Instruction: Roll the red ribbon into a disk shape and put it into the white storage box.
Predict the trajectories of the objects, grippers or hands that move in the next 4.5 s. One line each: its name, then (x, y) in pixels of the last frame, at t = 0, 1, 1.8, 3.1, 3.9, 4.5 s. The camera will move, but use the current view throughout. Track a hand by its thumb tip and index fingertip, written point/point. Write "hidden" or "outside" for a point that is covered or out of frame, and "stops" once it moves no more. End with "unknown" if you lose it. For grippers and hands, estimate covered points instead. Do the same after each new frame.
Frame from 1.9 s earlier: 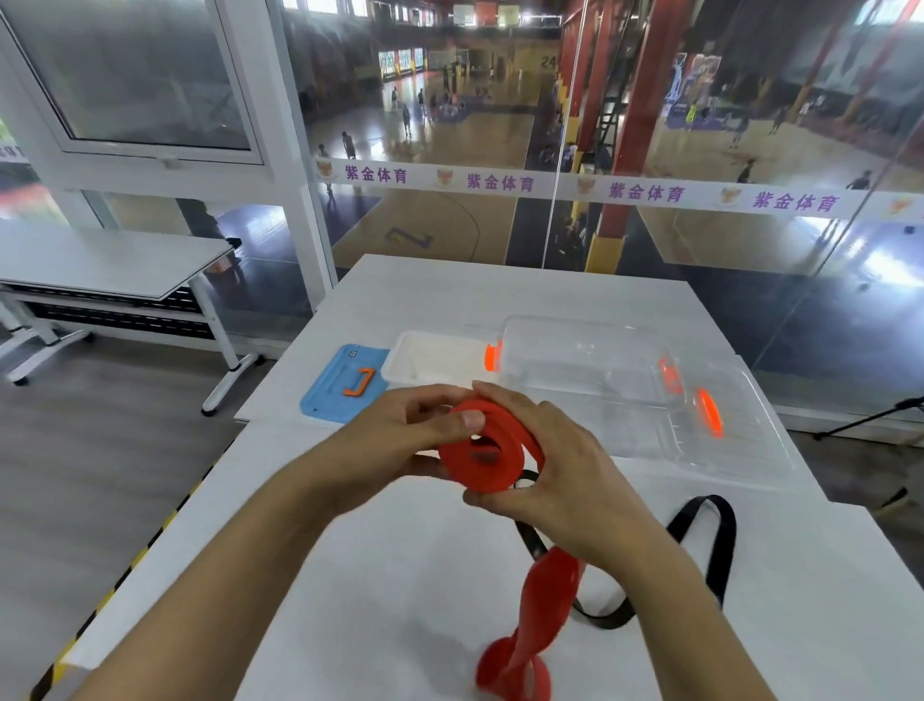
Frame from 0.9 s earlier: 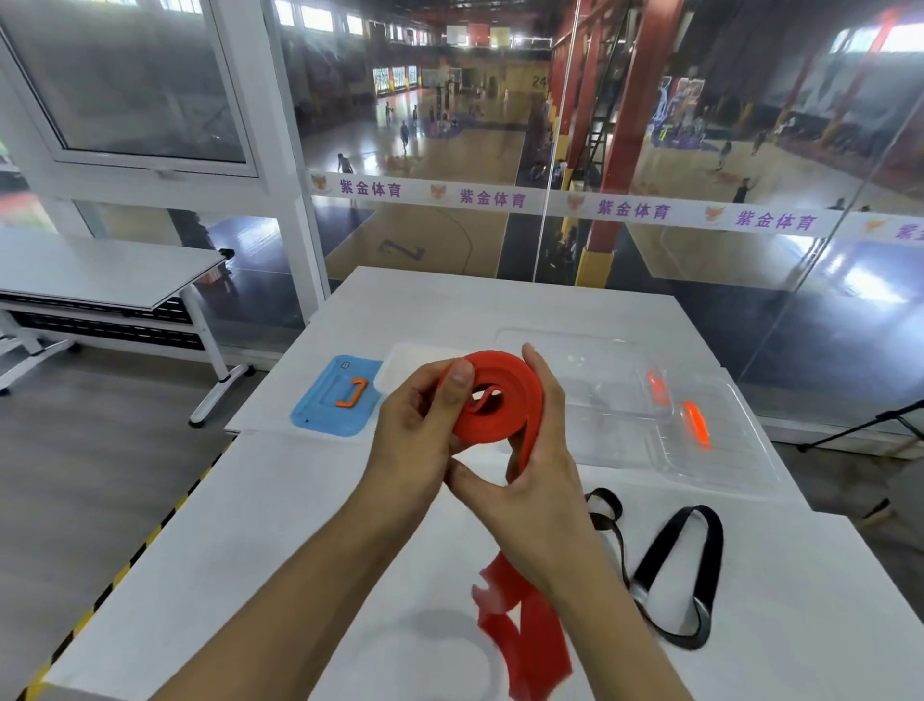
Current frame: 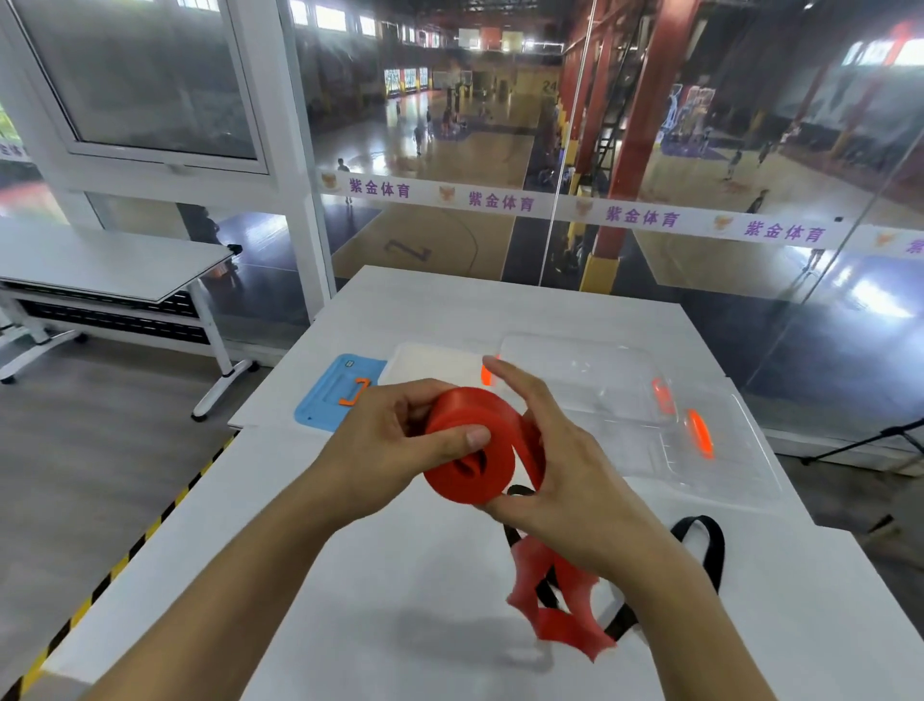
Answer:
red ribbon: (474, 449) (491, 408) (450, 418) (464, 411) (435, 393) (403, 368)
left hand: (479, 436)/(482, 408) (483, 398)/(481, 390) (450, 391)/(443, 359) (477, 386)/(452, 348) (443, 363)/(417, 323) (392, 330)/(369, 309)
right hand: (479, 499)/(488, 361) (451, 449)/(506, 345) (505, 459)/(488, 381) (500, 464)/(480, 430) (502, 472)/(487, 457) (511, 495)/(535, 503)

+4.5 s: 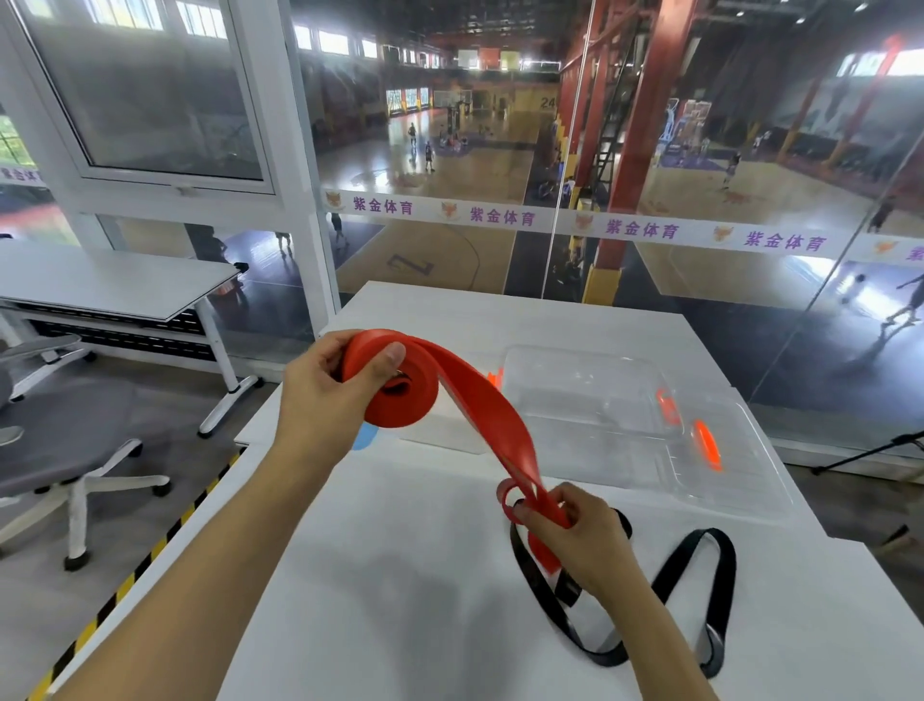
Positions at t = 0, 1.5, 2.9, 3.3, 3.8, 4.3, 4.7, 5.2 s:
red ribbon: (407, 384) (442, 427) (397, 378) (435, 420) (452, 421) (483, 466) (467, 502) (483, 434)
left hand: (396, 348)/(373, 328) (458, 411)/(445, 353) (394, 341)/(380, 317) (448, 394)/(424, 344) (454, 389)/(432, 363) (479, 460)/(454, 444) (482, 478)/(478, 447) (465, 405)/(458, 387)
right hand: (516, 510)/(540, 518) (431, 471)/(450, 396) (555, 567)/(554, 578) (533, 522)/(539, 497) (451, 438)/(451, 415) (475, 477)/(484, 446) (464, 517)/(483, 489) (486, 433)/(480, 440)

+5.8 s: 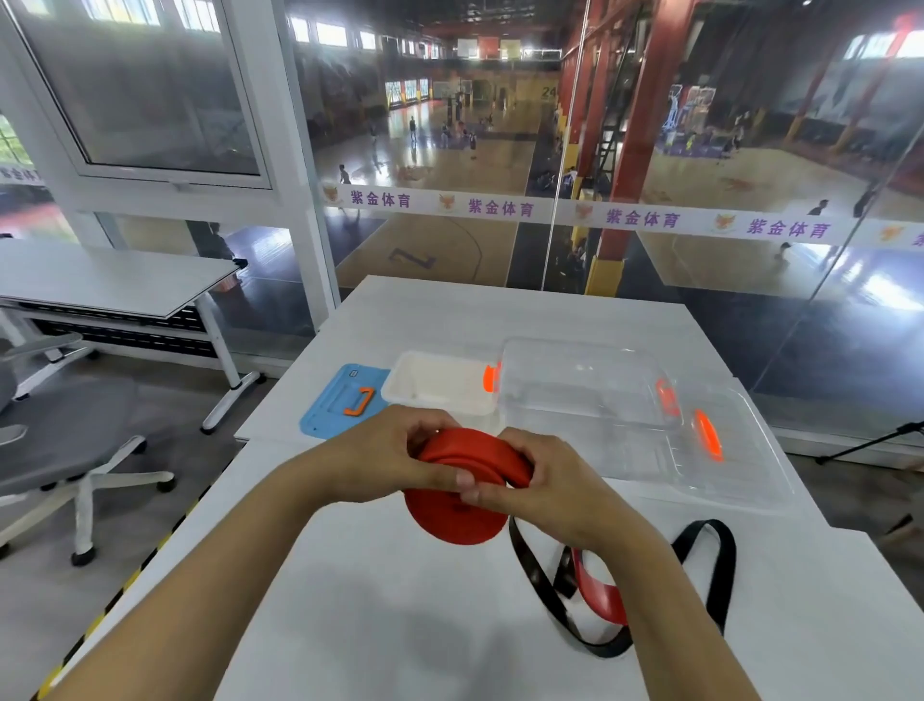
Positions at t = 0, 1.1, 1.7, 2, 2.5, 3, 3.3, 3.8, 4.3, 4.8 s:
red ribbon: (462, 490) (507, 495) (540, 484) (516, 443) (465, 393) (438, 365) (439, 389) (441, 395) (455, 398) (455, 398)
left hand: (475, 473)/(479, 439) (497, 469)/(495, 458) (530, 471)/(521, 450) (503, 435)/(491, 431) (462, 392)/(447, 384) (426, 369)/(418, 359) (426, 390)/(426, 395) (427, 396)/(430, 397) (426, 387)/(430, 378) (461, 452)/(467, 438)
right hand: (458, 489)/(480, 470) (509, 455)/(505, 447) (539, 457)/(535, 415) (521, 440)/(536, 411) (470, 399)/(486, 392) (441, 367)/(456, 361) (443, 389)/(456, 384) (452, 392)/(457, 386) (447, 384)/(445, 372) (498, 439)/(497, 420)

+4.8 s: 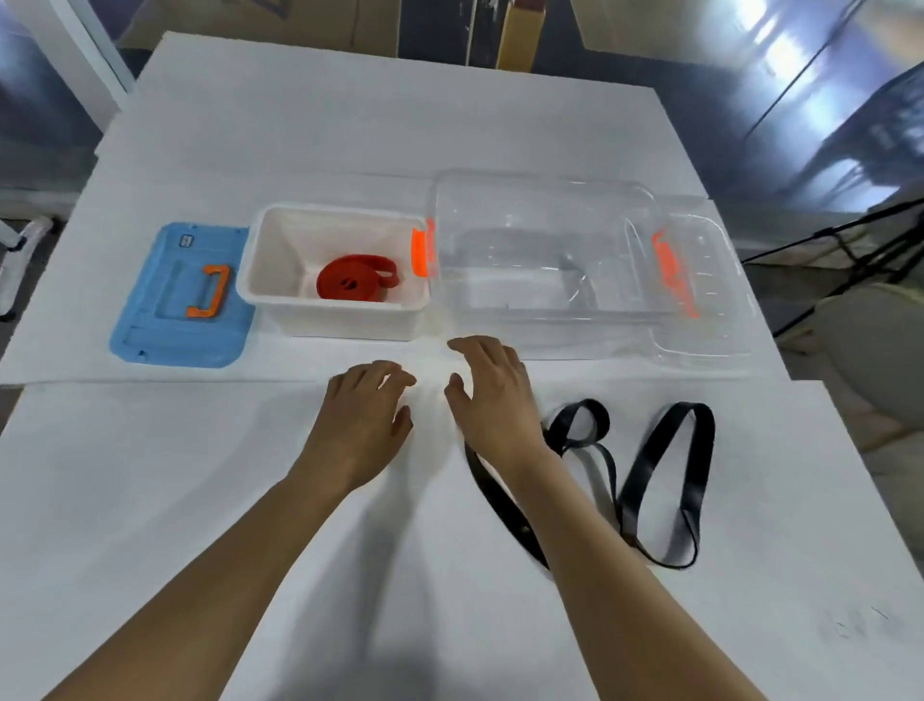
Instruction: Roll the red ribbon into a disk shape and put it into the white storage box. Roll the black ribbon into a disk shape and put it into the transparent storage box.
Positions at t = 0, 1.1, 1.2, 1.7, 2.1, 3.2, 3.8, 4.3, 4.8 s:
black ribbon: (599, 481) (575, 479) (586, 481) (612, 471) (671, 357) (609, 29) (565, 157) (518, 199) (514, 285)
left hand: (401, 410)/(408, 381) (571, 640)/(579, 608) (585, 610)/(589, 598) (767, 500)/(793, 491) outside unknown
right hand: (459, 384)/(454, 349) (629, 591)/(624, 581) (635, 577)/(633, 569) (790, 468)/(746, 485) outside unknown

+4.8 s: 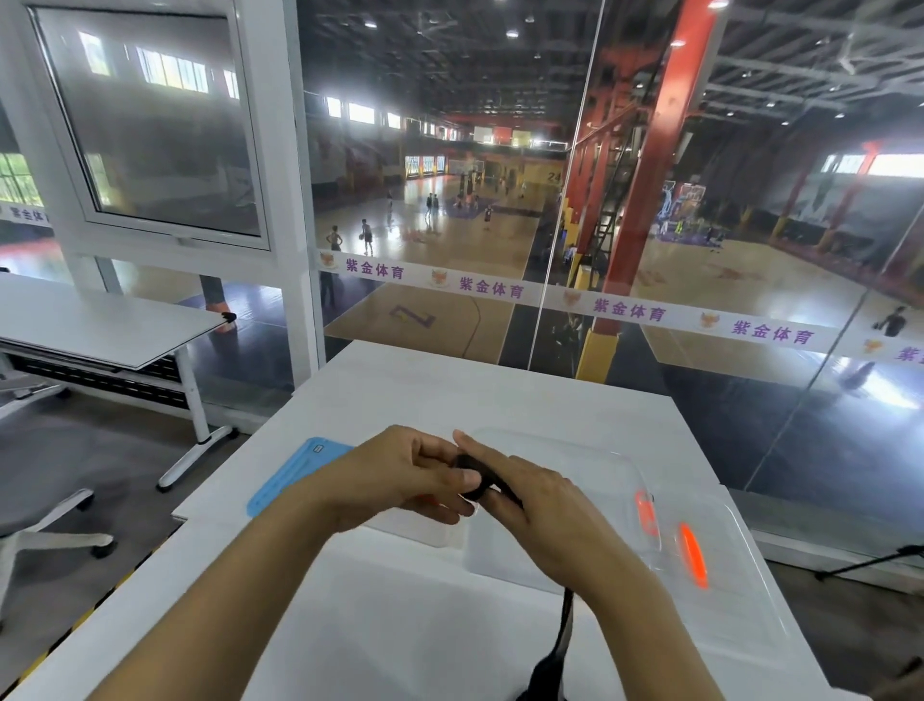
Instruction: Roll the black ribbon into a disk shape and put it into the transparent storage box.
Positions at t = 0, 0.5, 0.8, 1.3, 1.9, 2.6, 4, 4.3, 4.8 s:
black ribbon: (481, 477) (475, 464) (486, 483) (490, 478) (489, 477) (509, 488) (506, 477) (494, 492) (491, 493)
left hand: (476, 475)/(484, 474) (473, 460)/(481, 449) (477, 481)/(492, 477) (476, 471)/(488, 461) (491, 476)/(508, 481) (491, 469)/(502, 464) (504, 470)/(505, 464) (486, 480)/(490, 480) (480, 481)/(494, 483)
right hand: (474, 481)/(455, 427) (469, 489)/(470, 421) (491, 493)/(465, 447) (486, 484)/(487, 429) (481, 497)/(484, 429) (490, 508)/(512, 442) (477, 507)/(536, 443) (472, 510)/(503, 455) (472, 514)/(496, 453)

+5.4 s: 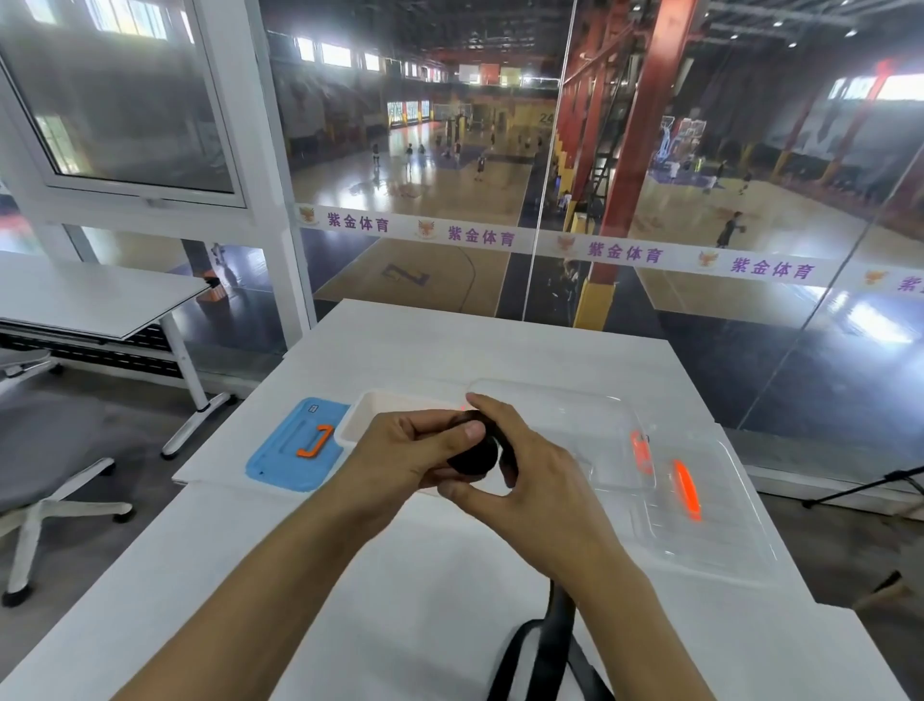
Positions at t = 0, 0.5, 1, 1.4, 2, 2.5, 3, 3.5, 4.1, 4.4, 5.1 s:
black ribbon: (475, 445) (479, 414) (459, 479) (466, 451) (476, 444) (472, 456) (469, 479) (461, 480) (466, 419) (475, 426) (449, 399)
left hand: (474, 427)/(488, 417) (465, 392)/(469, 394) (469, 455)/(483, 444) (465, 436)/(478, 423) (477, 426)/(476, 431) (464, 450)/(467, 443) (460, 463)/(470, 459) (467, 468)/(469, 452) (461, 394)/(459, 396) (470, 408)/(468, 415) (473, 377)/(478, 374)
right hand: (450, 485)/(475, 397) (452, 453)/(504, 390) (463, 496)/(457, 424) (458, 485)/(474, 397) (444, 481)/(502, 405) (445, 481)/(487, 406) (453, 508)/(458, 434) (445, 521)/(454, 425) (430, 461)/(497, 386) (454, 459)/(492, 389) (454, 424)/(442, 325)

